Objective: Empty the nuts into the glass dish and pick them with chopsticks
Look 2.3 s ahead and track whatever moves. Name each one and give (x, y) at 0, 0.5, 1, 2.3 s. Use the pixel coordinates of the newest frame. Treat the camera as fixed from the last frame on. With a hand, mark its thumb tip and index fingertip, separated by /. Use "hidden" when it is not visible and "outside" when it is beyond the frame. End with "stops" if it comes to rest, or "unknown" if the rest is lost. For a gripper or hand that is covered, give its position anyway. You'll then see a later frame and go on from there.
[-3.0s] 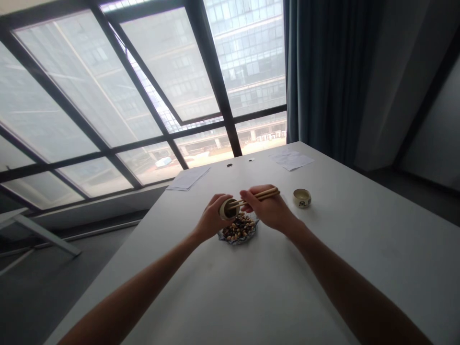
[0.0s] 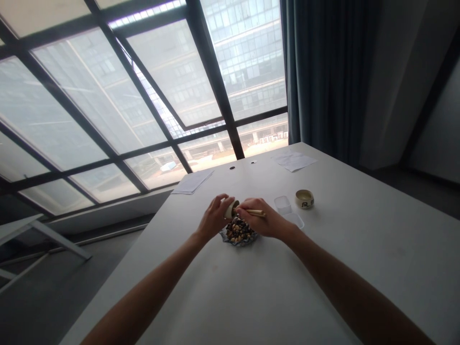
wooden chopsticks: (251, 211) (252, 208) (255, 206) outside
beige ceramic cup: (232, 209) (232, 210) (228, 209) (326, 213)
left hand: (232, 213)/(235, 200) (230, 212)/(233, 201) (230, 210)/(229, 199) (332, 226)/(326, 205)
right hand: (240, 211)/(246, 222) (243, 207)/(248, 220) (247, 206)/(252, 219) (448, 107)/(416, 111)

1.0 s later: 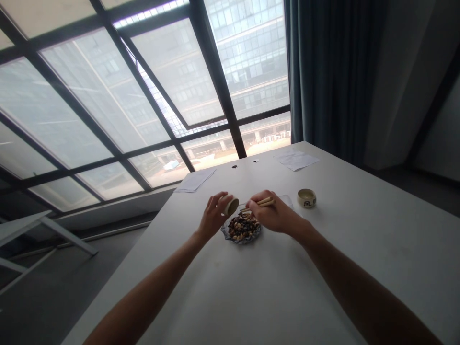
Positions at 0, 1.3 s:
wooden chopsticks: (257, 204) outside
beige ceramic cup: (230, 207) (328, 212)
left hand: (232, 209)/(231, 197) (334, 225)/(328, 204)
right hand: (250, 205)/(254, 218) (453, 106)/(420, 109)

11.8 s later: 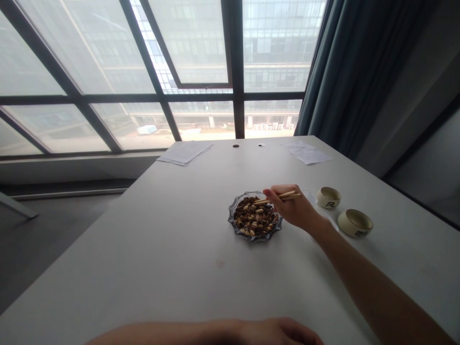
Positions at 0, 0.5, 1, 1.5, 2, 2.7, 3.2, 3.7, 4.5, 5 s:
wooden chopsticks: (277, 197) (280, 195) (326, 183) outside outside (365, 250) (303, 220) (308, 222) outside (457, 262)
right hand: (264, 192)/(277, 207) (270, 182)/(274, 200) (330, 161)/(313, 183) outside outside/(453, 252) (379, 233)/(353, 243) (298, 208)/(291, 218) (315, 208)/(301, 220) outside/(456, 245) (454, 233)/(422, 252)

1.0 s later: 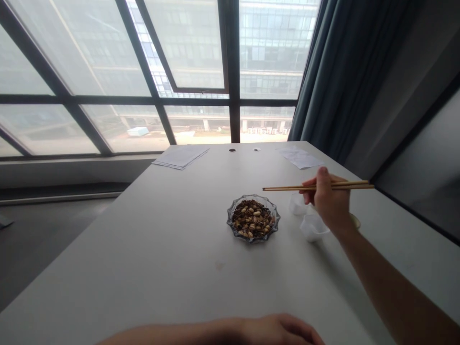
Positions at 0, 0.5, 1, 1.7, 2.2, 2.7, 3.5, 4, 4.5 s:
wooden chopsticks: (318, 187) (447, 249) (438, 255) (353, 246) (298, 221) (303, 223) (456, 252) (427, 254) (331, 254)
right hand: (321, 167)/(306, 187) outside/(438, 243) outside/(427, 247) (364, 231)/(343, 241) (294, 210)/(287, 220) (309, 210)/(296, 222) outside/(428, 240) (424, 229)/(400, 247) (309, 238)/(334, 259)

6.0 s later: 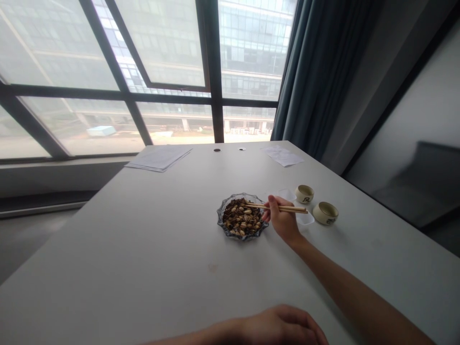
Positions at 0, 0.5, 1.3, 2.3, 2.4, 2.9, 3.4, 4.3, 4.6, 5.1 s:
wooden chopsticks: (276, 207) (278, 212) (400, 229) (312, 225) (297, 226) (293, 230) (370, 222) (396, 238) (397, 237) (299, 226)
right hand: (269, 196)/(265, 208) (272, 199)/(264, 211) (399, 207)/(373, 217) (298, 210)/(290, 224) (284, 214)/(279, 228) (282, 216)/(275, 230) (367, 202)/(347, 214) (386, 218)/(373, 225) (387, 217)/(371, 224) (287, 213)/(281, 226)

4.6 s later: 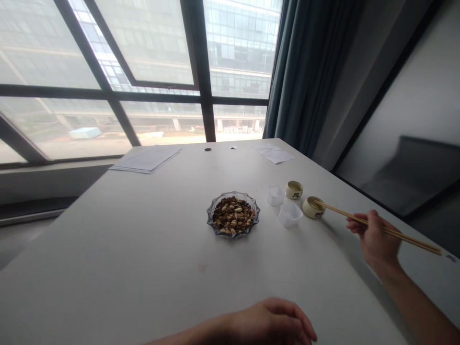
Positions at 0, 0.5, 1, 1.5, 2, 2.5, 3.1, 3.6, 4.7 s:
wooden chopsticks: (378, 227) (285, 221) (255, 219) (259, 218) (256, 220) (274, 212) (384, 220) (381, 226) (245, 228)
right hand: (369, 208)/(356, 216) (274, 209)/(268, 222) (241, 209)/(241, 223) (246, 207)/(246, 221) (246, 208)/(244, 223) (271, 195)/(263, 212) (382, 203)/(367, 210) (372, 207)/(359, 215) (228, 226)/(241, 233)

